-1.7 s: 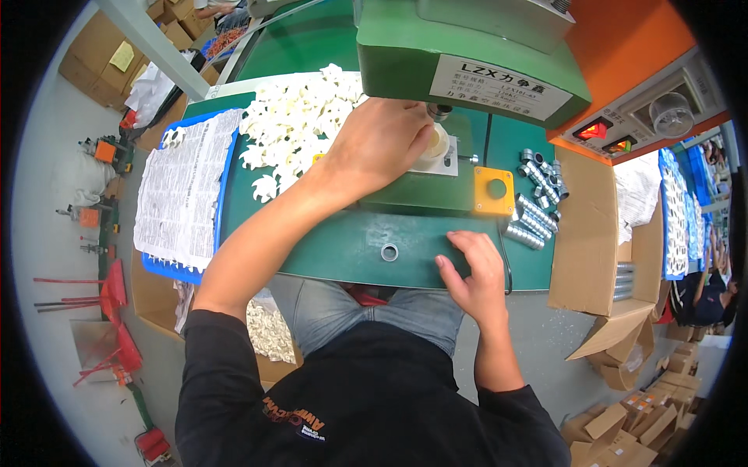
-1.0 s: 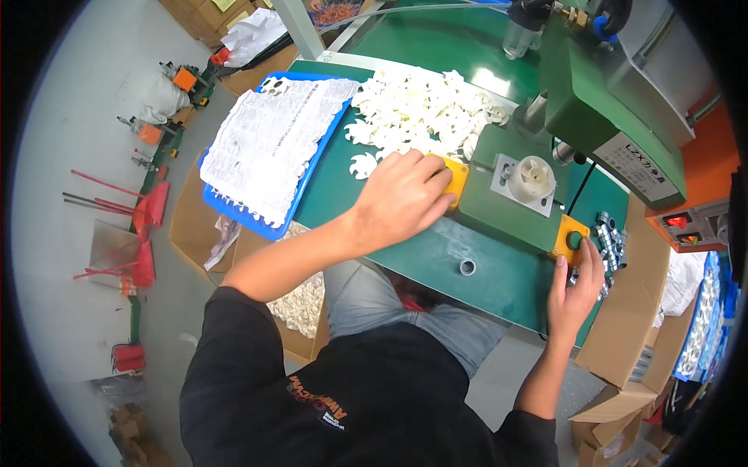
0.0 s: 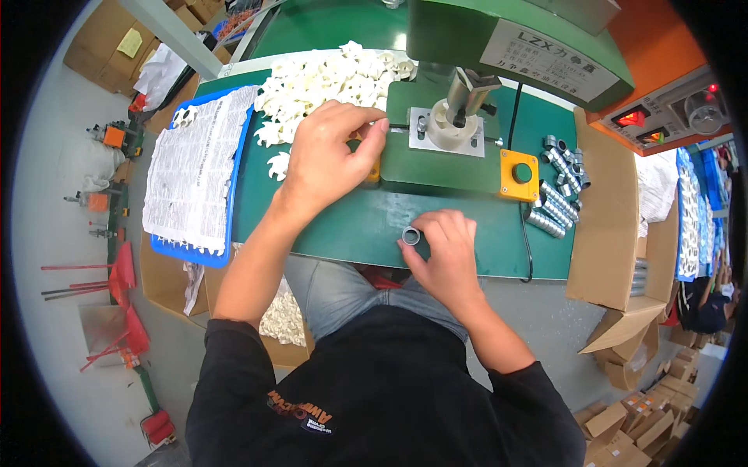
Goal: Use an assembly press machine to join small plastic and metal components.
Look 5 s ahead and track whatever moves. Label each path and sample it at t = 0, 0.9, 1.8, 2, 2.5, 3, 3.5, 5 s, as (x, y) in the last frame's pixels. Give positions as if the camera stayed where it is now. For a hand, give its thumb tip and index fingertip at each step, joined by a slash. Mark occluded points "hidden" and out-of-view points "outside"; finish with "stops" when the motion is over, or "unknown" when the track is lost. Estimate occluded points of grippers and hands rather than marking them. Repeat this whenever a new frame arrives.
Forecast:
white plastic impeller: (452, 119) (390, 96) (206, 111) hidden hidden hidden (203, 109) (203, 109)
white plastic impeller: hidden hidden hidden hidden (274, 129) (265, 137) (272, 137) (453, 118)
small metal ring: (410, 236) (468, 96) hidden hidden hidden hidden hidden hidden
left hand: (379, 125)/(379, 119) (406, 117)/(385, 76) (219, 110)/(203, 105) (214, 111)/(199, 104) (276, 138)/(279, 111) (265, 137)/(266, 126) (269, 139)/(259, 135) (367, 180)/(369, 156)
right hand: (407, 246)/(417, 223) (451, 101)/(478, 91) (391, 257)/(393, 239) (396, 254)/(398, 242) (405, 257)/(407, 245) (435, 250)/(443, 237) (464, 249)/(475, 239) (506, 196)/(525, 173)

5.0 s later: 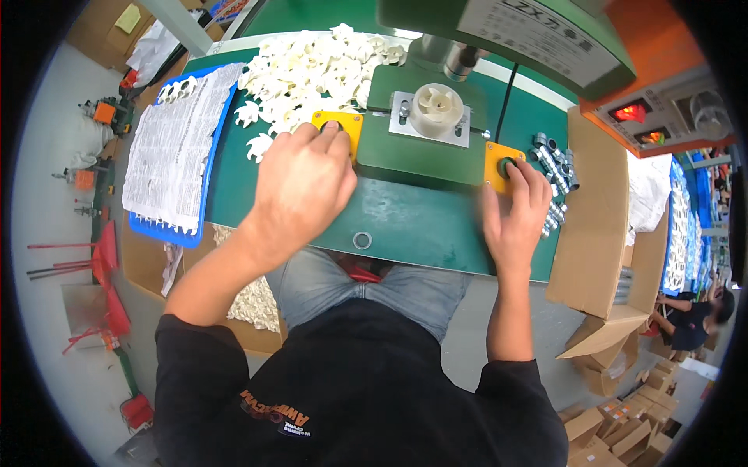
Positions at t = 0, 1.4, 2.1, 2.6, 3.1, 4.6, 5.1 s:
white plastic impeller: (437, 103) (438, 85) (188, 97) (195, 90) (202, 82) stops
small metal ring: (362, 241) (481, 136) hidden hidden hidden hidden hidden
small metal ring: hidden hidden hidden (376, 231) (383, 225) (405, 229) (405, 229)
left hand: (342, 162)/(346, 138) (446, 103)/(434, 68) (204, 99)/(192, 91) (227, 86)/(222, 74) (240, 102)/(249, 83) (340, 140)/(339, 127) (346, 152)/(343, 129)
right hand: (489, 188)/(510, 166) (465, 150)/(488, 136) (456, 127)/(476, 113) (384, 243)/(383, 224) (388, 240)/(386, 225) (454, 215)/(473, 195) (483, 186)/(508, 161)

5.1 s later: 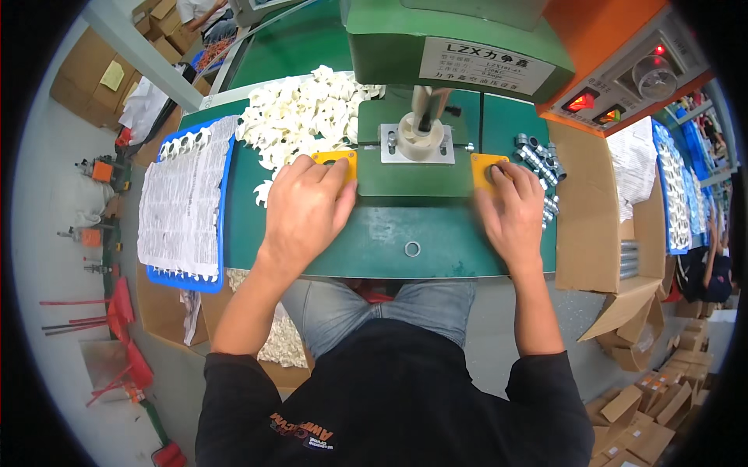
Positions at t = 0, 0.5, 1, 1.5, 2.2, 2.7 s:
white plastic impeller: (420, 130) (420, 130) (417, 118) (242, 142) (218, 135) (218, 135)
small metal ring: (413, 249) (407, 252) (473, 185) hidden hidden hidden
left hand: (348, 187)/(342, 166) (358, 153)/(354, 142) (450, 124)/(428, 87) (256, 152)/(235, 134) (247, 154)/(235, 143) (276, 211)/(269, 194)
right hand: (477, 197)/(496, 169) (405, 272)/(402, 248) (462, 194)/(484, 158) (435, 107)/(467, 83) (483, 201)/(498, 171) (481, 209)/(491, 187)

